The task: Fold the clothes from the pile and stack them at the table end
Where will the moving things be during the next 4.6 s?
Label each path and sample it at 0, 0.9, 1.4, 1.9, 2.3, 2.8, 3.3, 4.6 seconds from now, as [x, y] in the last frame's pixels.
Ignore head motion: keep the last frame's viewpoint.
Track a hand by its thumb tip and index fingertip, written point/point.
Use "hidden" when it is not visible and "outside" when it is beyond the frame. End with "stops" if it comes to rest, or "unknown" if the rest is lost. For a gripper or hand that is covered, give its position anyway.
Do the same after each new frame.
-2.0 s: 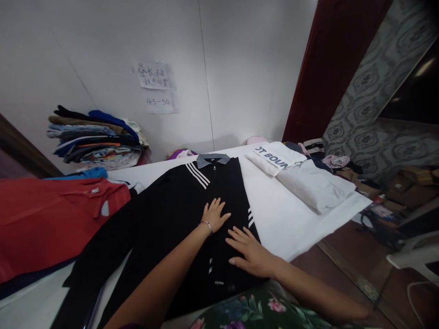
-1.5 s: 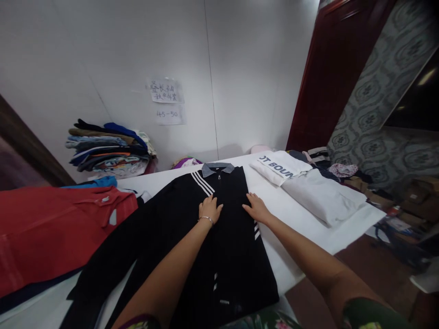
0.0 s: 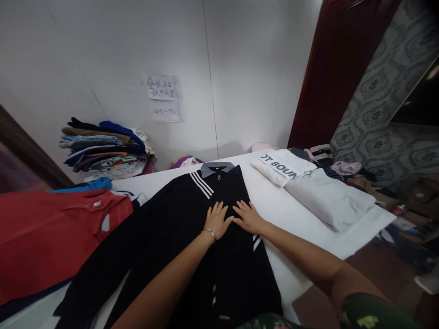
black collared shirt with white stripes: [209, 245] [204, 252] [206, 246] [203, 234] [204, 228] [203, 233] [203, 242] [205, 246]
left hand: [231, 216]/[227, 206] [243, 250]/[239, 233] [239, 252]/[233, 235] [239, 255]/[234, 235] [239, 259]/[235, 238] [241, 254]/[235, 235] [243, 256]/[235, 236] [103, 271]/[87, 277]
right hand: [232, 219]/[232, 207] [248, 278]/[241, 251] [229, 207]/[231, 193] [228, 177]/[233, 170] [226, 178]/[231, 173] [227, 185]/[232, 178] [224, 197]/[227, 189] [223, 217]/[225, 206]

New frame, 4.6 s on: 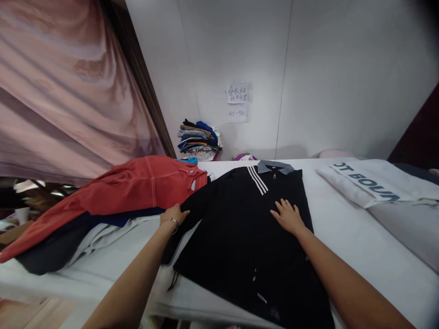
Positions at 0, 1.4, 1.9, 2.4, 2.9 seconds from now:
black collared shirt with white stripes: [250, 228] [265, 233] [262, 233] [261, 236] [268, 239]
left hand: [189, 210]/[182, 211] [309, 186]/[303, 182] [221, 211]/[218, 204] [215, 215]/[209, 214] [247, 225]/[250, 213]
right hand: [272, 211]/[276, 202] [311, 188]/[291, 188] [336, 190]/[318, 186] [312, 178]/[310, 181] [375, 115]/[369, 116]

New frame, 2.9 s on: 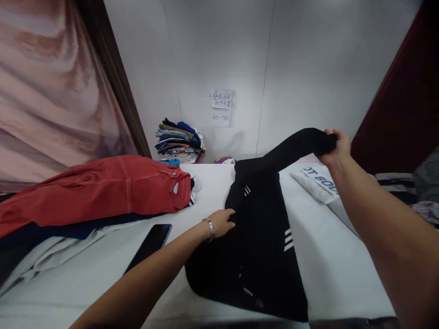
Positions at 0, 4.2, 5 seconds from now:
left hand: [233, 225]/[236, 214] [230, 239]/[228, 237] [219, 236]/[209, 226]
right hand: [332, 130]/[328, 131] [237, 209]/[236, 199] [279, 227]/[278, 213]

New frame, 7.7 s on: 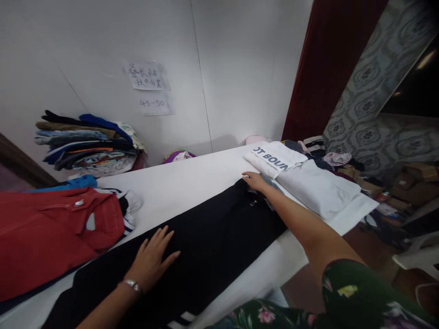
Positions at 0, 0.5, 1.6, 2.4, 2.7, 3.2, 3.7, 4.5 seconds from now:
black collared shirt with white stripes: [199, 245] [201, 245] [200, 252] [207, 252] [205, 256] [203, 263] [206, 258] [214, 257]
left hand: [173, 250]/[172, 232] [179, 257]/[178, 237] [174, 250]/[168, 235] [161, 251]/[156, 238] [90, 311]/[87, 298] outside/[89, 328] outside outside
right hand: [244, 177]/[241, 174] [250, 183]/[248, 184] [221, 198]/[222, 188] [202, 247]/[200, 229] [202, 246]/[200, 228] [200, 254]/[192, 237] [196, 291]/[185, 265] outside/[173, 299]

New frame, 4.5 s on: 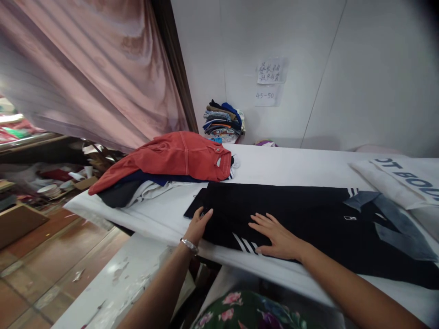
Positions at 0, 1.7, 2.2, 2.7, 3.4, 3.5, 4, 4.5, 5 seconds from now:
black collared shirt with white stripes: [285, 222] [259, 209] [260, 209] [257, 210] [257, 206] [258, 207] [259, 205] [255, 206] [256, 207]
right hand: [258, 254]/[248, 224] [294, 235]/[288, 218] [332, 201]/[326, 192] [337, 189]/[332, 181] [341, 189]/[337, 184] [341, 188]/[338, 184] [343, 191]/[339, 184] [353, 188]/[348, 186] [341, 192]/[338, 194]

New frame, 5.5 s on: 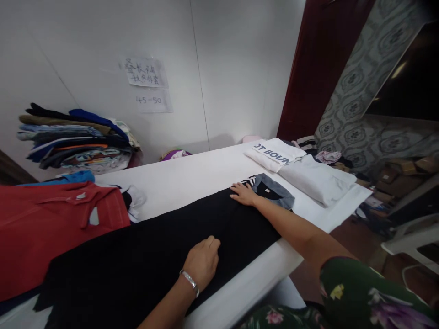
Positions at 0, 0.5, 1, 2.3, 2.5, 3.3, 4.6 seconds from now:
black collared shirt with white stripes: [192, 245] [193, 244] [194, 243] [227, 235] [229, 237] [226, 238] [209, 238]
left hand: [212, 253]/[219, 253] [211, 253]/[219, 253] [211, 253]/[219, 252] [212, 247]/[205, 229] [196, 244]/[191, 230] [106, 251]/[101, 251] [152, 247]/[155, 238]
right hand: [231, 193]/[229, 186] [237, 186]/[236, 181] [264, 180]/[267, 179] [237, 216]/[234, 205] [238, 217]/[235, 205] [238, 230]/[228, 221] [236, 199]/[231, 199]

